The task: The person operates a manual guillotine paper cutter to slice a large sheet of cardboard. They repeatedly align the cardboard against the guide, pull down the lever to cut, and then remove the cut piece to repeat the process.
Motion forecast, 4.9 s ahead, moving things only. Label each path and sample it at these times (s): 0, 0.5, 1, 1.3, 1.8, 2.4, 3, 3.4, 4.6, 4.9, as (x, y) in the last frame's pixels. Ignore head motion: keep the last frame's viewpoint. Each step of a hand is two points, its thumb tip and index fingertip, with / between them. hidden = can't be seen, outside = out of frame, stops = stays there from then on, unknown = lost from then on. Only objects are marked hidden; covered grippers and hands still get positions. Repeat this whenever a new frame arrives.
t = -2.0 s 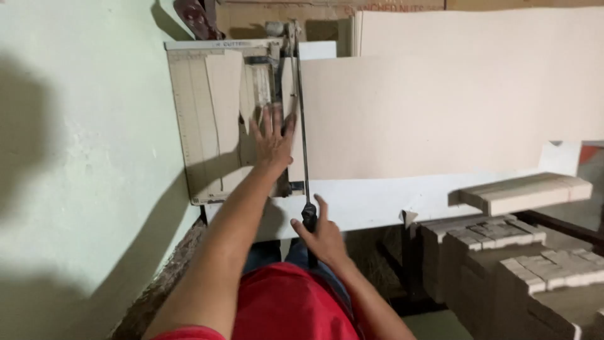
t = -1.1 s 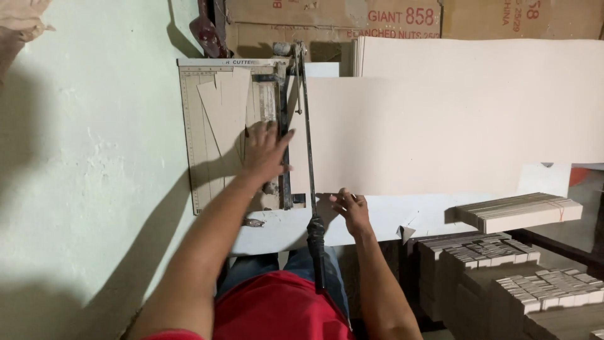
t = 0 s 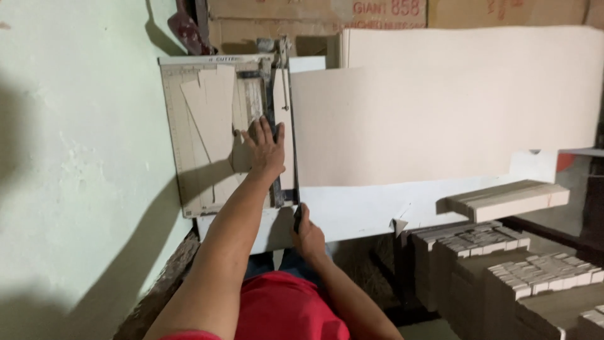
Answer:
large beige cardboard sheet: (404, 123) (404, 122) (410, 124) (411, 131) (396, 148) (390, 132) (402, 135) (402, 135) (385, 132) (391, 132)
cutter lever with black handle: (296, 178) (303, 196) (303, 196) (303, 196) (303, 196) (303, 196) (299, 198) (304, 199) (304, 199) (298, 181)
narrow cardboard strip: (285, 127) (273, 148) (217, 130) (217, 128) (217, 127) (217, 127) (217, 127) (217, 127) hidden hidden
narrow cardboard strip: hidden hidden hidden hidden hidden hidden (286, 133) (269, 150) (227, 123) (227, 123)
left hand: (282, 167)/(283, 123) (291, 179)/(289, 176) (233, 159)/(232, 153) (243, 165)/(244, 153) (274, 162)/(271, 144) (285, 174)/(280, 133) (283, 171)/(284, 129) (272, 185)/(269, 186) (287, 165)/(281, 129) (282, 166)/(282, 125)
right hand: (293, 228)/(303, 205) (303, 177)/(299, 160) (323, 185)/(319, 188) (373, 184)/(374, 194) (354, 202)/(357, 206) (328, 200)/(327, 200) (287, 239)/(309, 209) (362, 185)/(363, 191) (323, 198)/(328, 197) (296, 232)/(307, 207)

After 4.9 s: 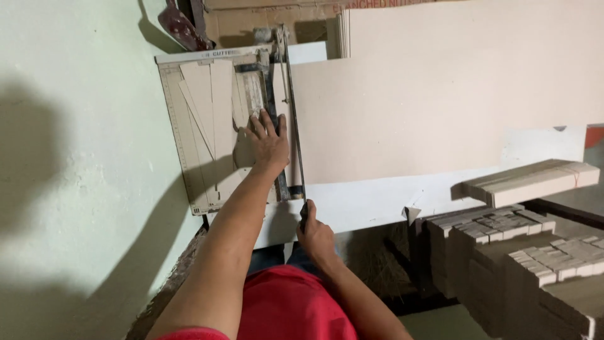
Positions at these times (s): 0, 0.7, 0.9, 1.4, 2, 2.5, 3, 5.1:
large beige cardboard sheet: (394, 117) (406, 116) (406, 116) (429, 113) (432, 122) (406, 131) (387, 122) (521, 130)
cutter lever with black handle: (301, 174) (307, 189) stops
narrow cardboard strip: hidden (255, 144) (230, 124) (223, 118) (219, 124) (220, 122) (220, 122) hidden
left hand: (284, 160)/(281, 118) (277, 175)/(269, 182) (242, 152)/(241, 148) (234, 125)/(208, 104) (235, 150)/(207, 127) (263, 162)/(246, 133) (275, 165)/(264, 135) (234, 146)/(203, 135)
right hand: (302, 226)/(311, 200) (339, 194)/(341, 191) (359, 185)/(362, 187) (460, 160)/(472, 164) (447, 174)/(450, 180) (378, 183)/(381, 186) (355, 182)/(355, 186) (600, 70)/outside

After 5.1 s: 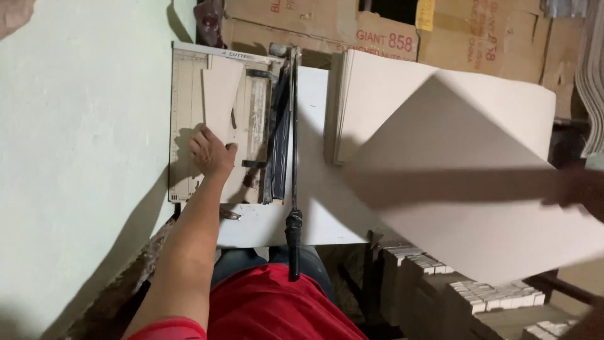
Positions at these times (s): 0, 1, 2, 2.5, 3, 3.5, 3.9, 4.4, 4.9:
large beige cardboard sheet: (472, 179) (374, 152) (363, 140) (366, 141) (369, 142) (370, 139) (372, 140) (370, 151) (359, 144)
cutter lever with black handle: (294, 195) (294, 195) (294, 195) (291, 184) (287, 181) (293, 197) stops
narrow cardboard strip: hidden hidden hidden hidden (284, 134) (269, 160) (220, 121) stops
left hand: (231, 144)/(203, 127) (257, 173)/(251, 147) (281, 168)/(280, 127) (277, 171)/(280, 129) (276, 168)/(281, 127) (272, 169)/(268, 175) (231, 161)/(234, 158) (223, 145)/(202, 123) (283, 168)/(279, 127)
right hand: (530, 142)/(549, 125) (336, 200)/(339, 204) (323, 183)/(318, 192) (278, 231)/(295, 207) (278, 230)/(295, 204) (293, 172)/(290, 160) (293, 177)/(288, 169) (340, 199)/(341, 204) (324, 191)/(321, 195)

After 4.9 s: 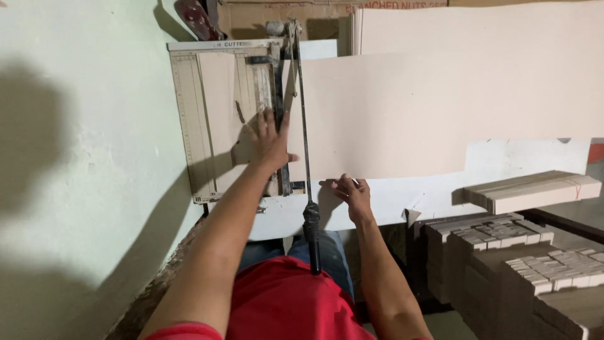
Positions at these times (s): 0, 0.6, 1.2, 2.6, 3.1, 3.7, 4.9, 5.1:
cutter lever with black handle: (309, 185) (304, 167) (309, 183) (309, 183) (303, 164) (309, 183) (305, 174) (307, 165)
narrow cardboard strip: hidden (293, 119) (284, 136) (219, 111) (219, 111) hidden hidden hidden
narrow cardboard strip: hidden hidden hidden hidden (294, 114) (243, 128) (216, 112) (216, 112)
left hand: (295, 154)/(284, 112) (288, 158)/(286, 114) (294, 165)/(290, 159) (291, 156)/(288, 113) (290, 156)/(287, 112) (275, 166)/(273, 163) (285, 160)/(288, 115) (289, 160)/(286, 117)
right hand: (344, 173)/(342, 176) (302, 218)/(311, 194) (334, 195)/(324, 196) (323, 172)/(319, 186) (303, 215)/(313, 192) (356, 174)/(357, 179) (291, 229)/(316, 194) (302, 219)/(314, 191)

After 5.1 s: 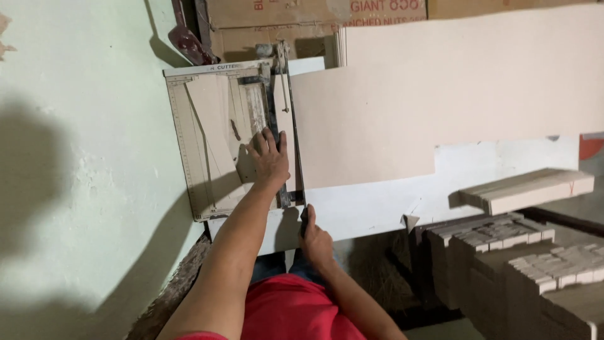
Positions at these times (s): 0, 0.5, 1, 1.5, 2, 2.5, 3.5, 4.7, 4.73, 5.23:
large beige cardboard sheet: (363, 125) (363, 125) (363, 125) (363, 125) (363, 130) (348, 130) (354, 128) (358, 124) (359, 124) (351, 150)
cutter lever with black handle: (302, 179) (300, 179) (306, 198) (304, 197) (304, 197) (304, 197) (300, 180) (304, 197) stops
narrow cardboard strip: (287, 130) (287, 130) (288, 133) (216, 140) (214, 129) (214, 131) (214, 131) hidden hidden hidden
narrow cardboard strip: hidden hidden hidden hidden hidden hidden (284, 134) (216, 137) stops
left hand: (285, 176)/(280, 134) (286, 176)/(280, 135) (303, 162)/(289, 142) (236, 180)/(238, 178) (225, 135)/(198, 125) (285, 162)/(278, 129) (283, 174)/(279, 130) (236, 153)/(200, 127) (233, 153)/(198, 132) (225, 152)/(199, 137)
right hand: (301, 233)/(311, 205) (300, 236)/(310, 208) (297, 246)/(318, 209) (342, 195)/(343, 195) (358, 185)/(360, 191) (333, 183)/(330, 190) (299, 230)/(307, 206) (356, 176)/(360, 187) (356, 177)/(357, 185) (340, 202)/(343, 208)

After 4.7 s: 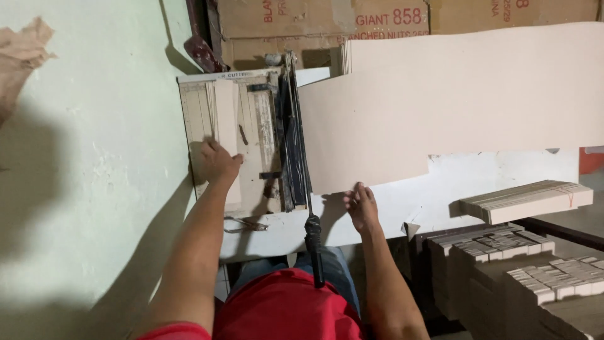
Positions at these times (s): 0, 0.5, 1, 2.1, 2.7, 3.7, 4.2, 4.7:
large beige cardboard sheet: (364, 130) (356, 156) (346, 134) (355, 135) (352, 147) (347, 132) stops
cutter lever with black handle: (309, 200) (309, 200) (309, 200) (312, 200) (310, 199) (306, 183) (309, 197) (310, 196)
narrow cardboard strip: hidden hidden hidden (296, 145) (226, 134) (222, 134) (222, 134) hidden
narrow cardboard strip: hidden hidden hidden hidden hidden (291, 133) (294, 136) (229, 138)
left hand: (243, 155)/(211, 133) (235, 153)/(211, 138) (299, 172)/(290, 137) (294, 159)/(300, 158) (252, 167)/(254, 156) (292, 177)/(290, 138) (304, 171)/(306, 156) (258, 166)/(252, 160)
right hand: (361, 181)/(362, 190) (344, 205)/(347, 212) (333, 185)/(330, 193) (324, 217)/(322, 209) (348, 195)/(346, 203) (305, 232)/(314, 208) (306, 226)/(318, 206) (351, 181)/(352, 188)

